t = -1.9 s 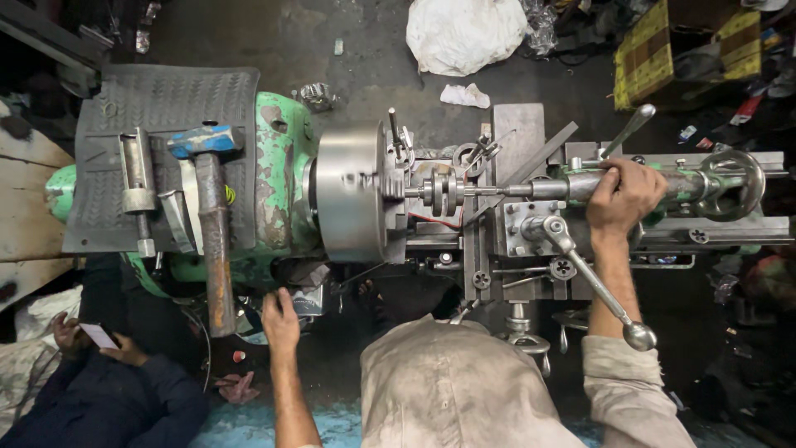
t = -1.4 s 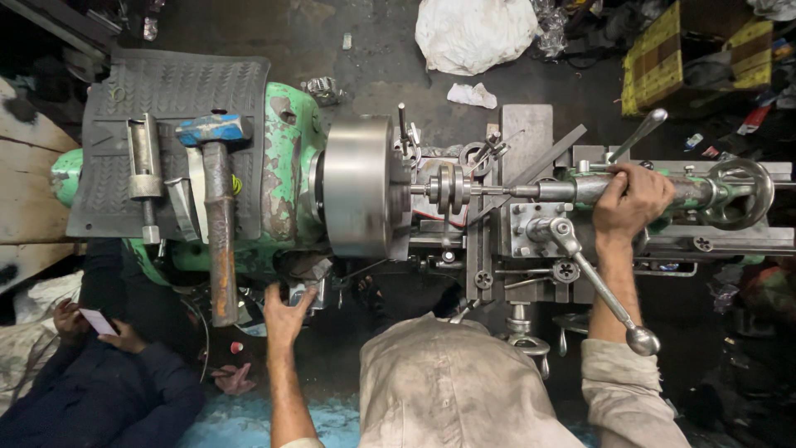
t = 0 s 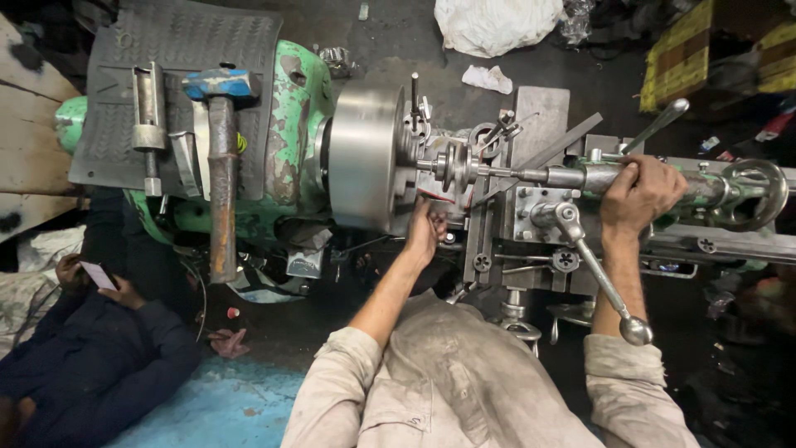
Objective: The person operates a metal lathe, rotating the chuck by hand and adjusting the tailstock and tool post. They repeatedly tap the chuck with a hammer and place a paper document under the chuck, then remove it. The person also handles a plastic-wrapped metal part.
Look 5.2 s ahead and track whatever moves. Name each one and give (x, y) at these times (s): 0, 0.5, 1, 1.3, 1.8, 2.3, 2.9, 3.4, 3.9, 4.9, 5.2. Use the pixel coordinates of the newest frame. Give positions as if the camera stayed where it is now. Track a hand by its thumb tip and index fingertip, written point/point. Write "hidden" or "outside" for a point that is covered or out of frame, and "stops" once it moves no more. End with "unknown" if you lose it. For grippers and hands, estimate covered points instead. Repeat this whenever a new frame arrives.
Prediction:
red-bordered printed paper: (438, 194) (448, 182) (447, 210) (429, 259) (427, 244) (414, 248) (421, 230) (432, 235) (435, 234) (441, 230) (446, 227)
left hand: (427, 201)/(428, 194) (423, 191)/(430, 190) (426, 232)/(430, 235) (385, 274)/(390, 276) (401, 275)/(398, 267) (386, 276)/(391, 266) (387, 269)/(390, 255) (411, 237)/(407, 235) (417, 231)/(419, 218) (430, 217)/(427, 194) (433, 217)/(433, 203)
right hand: (632, 167)/(625, 163) (631, 167)/(622, 163) (633, 166)/(625, 163) (631, 168)/(625, 162) (630, 168)/(624, 163) (631, 171)/(624, 164) (723, 317)/(748, 326) (426, 282)/(441, 254) (453, 235)/(470, 216) (460, 237)/(464, 198) (461, 234)/(462, 202)

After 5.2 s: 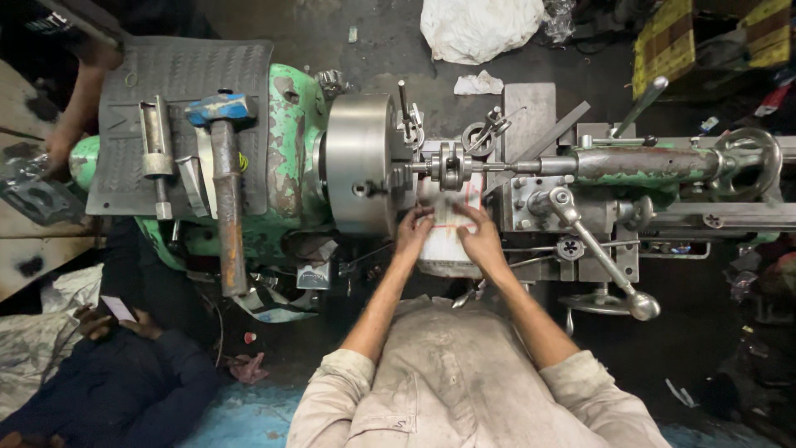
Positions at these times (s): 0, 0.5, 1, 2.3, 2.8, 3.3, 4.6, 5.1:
red-bordered printed paper: (448, 230) (451, 236) (451, 225) (429, 221) (419, 206) stops
plastic-wrapped metal engine cylinder: (35, 187) (35, 187) (35, 187) (35, 187) (35, 187) outside outside outside
left hand: (434, 221)/(432, 207) (430, 214)/(427, 199) (428, 203)/(423, 188) (415, 263)/(418, 247) (215, 331)/(237, 322) (36, 321)/(47, 292) (102, 371)/(91, 354) (105, 392)/(125, 337)
right hand: (461, 234)/(459, 203) (458, 231)/(461, 198) (460, 234)/(470, 204) (452, 252)/(454, 233) (335, 269)/(325, 257) (58, 207)/(42, 173) (125, 342)/(53, 348) outside

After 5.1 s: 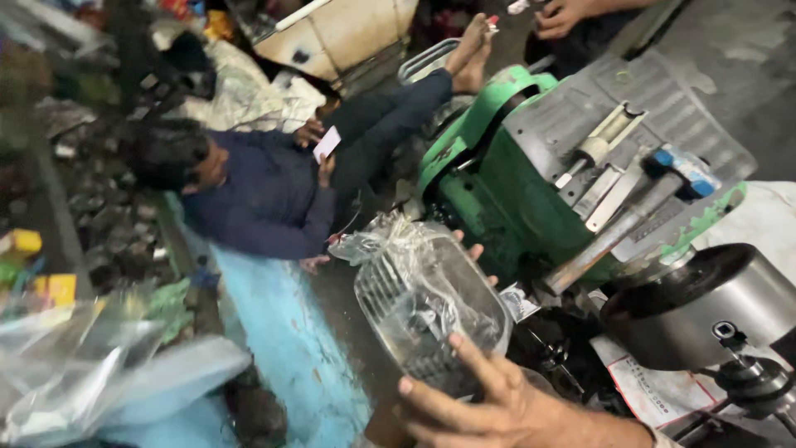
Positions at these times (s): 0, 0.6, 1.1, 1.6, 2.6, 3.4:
plastic-wrapped metal engine cylinder: (429, 305) (475, 392) (435, 260) (619, 48) (741, 130) hidden
left hand: (428, 274)/(460, 249) (396, 306)/(407, 267) (359, 230)/(342, 188) (585, 38)/outside (625, 48)/outside (505, 293)/(489, 266)
right hand: (445, 412)/(419, 414) outside (555, 386)/(576, 395) (623, 432)/(634, 437) outside outside

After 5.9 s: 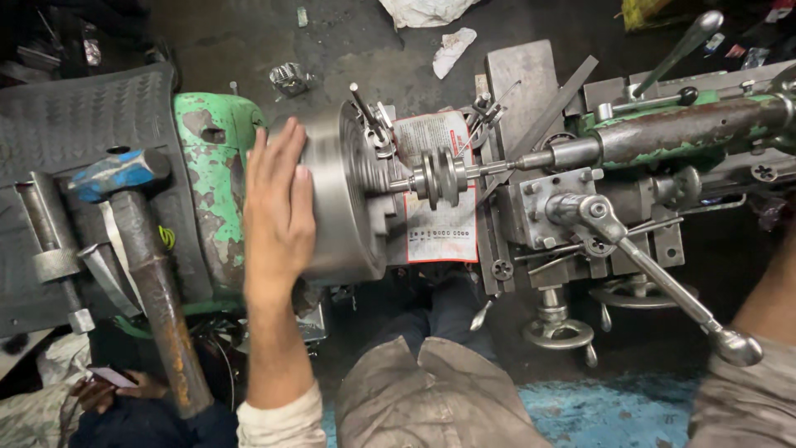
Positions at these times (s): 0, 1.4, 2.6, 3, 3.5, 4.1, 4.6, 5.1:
round steel lathe chuck: (333, 193) (327, 204) (323, 202) (323, 204) (322, 201) (315, 212) (320, 214) (317, 207)
left hand: (303, 175)/(300, 136) (282, 139)/(292, 114) (272, 135)/(288, 115) (270, 140)/(275, 112) (262, 142)/(271, 114) (277, 255)/(276, 255) (349, 285)/(343, 274) (296, 262)/(264, 228)
right hand: (780, 90)/(768, 79) (761, 104)/(731, 111) (760, 120)/(729, 120) (760, 120)/(731, 121) (766, 118)/(732, 121) (761, 120)/(730, 123) (752, 119)/(723, 123) (748, 123)/(721, 127)

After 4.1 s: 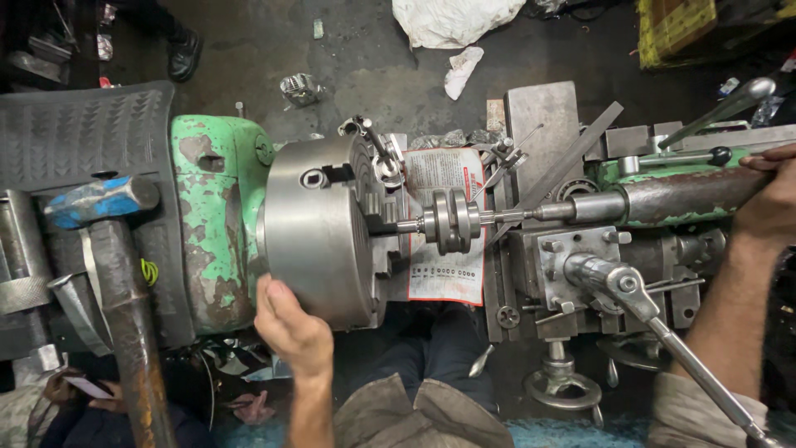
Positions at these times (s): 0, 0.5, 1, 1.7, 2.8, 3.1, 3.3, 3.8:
left hand: (278, 281)/(277, 277) (351, 307)/(345, 294) (298, 299)/(266, 261) (302, 306)/(290, 305) (323, 325)/(325, 290) (319, 318)/(326, 282) (303, 300)/(309, 274) (287, 171)/(282, 188)
right hand: outside/(763, 170) (789, 169)/(756, 169) (785, 173)/(753, 174) (778, 170)/(746, 170) (780, 167)/(753, 163) stops

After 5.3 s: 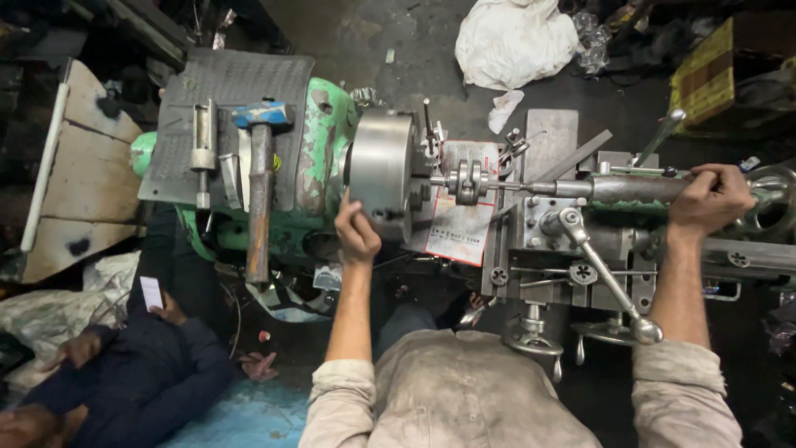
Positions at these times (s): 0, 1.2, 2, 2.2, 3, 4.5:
blue-headed hammer: (261, 174) (247, 187) (467, 258) (502, 277) (531, 277) (372, 201)
short steel wedge chisel: (231, 182) (231, 182) (231, 182) (216, 167) (449, 162) (209, 150)
left hand: (357, 211)/(353, 203) (224, 247)/(265, 235) (239, 207)/(210, 189) (219, 176)/(199, 171) (450, 175)/(460, 152) (217, 170)/(197, 153)
right hand: (709, 183)/(696, 172) (571, 298)/(555, 282) (429, 277)/(428, 247) (467, 292)/(470, 254) (501, 282)/(518, 264) (339, 205)/(345, 154)

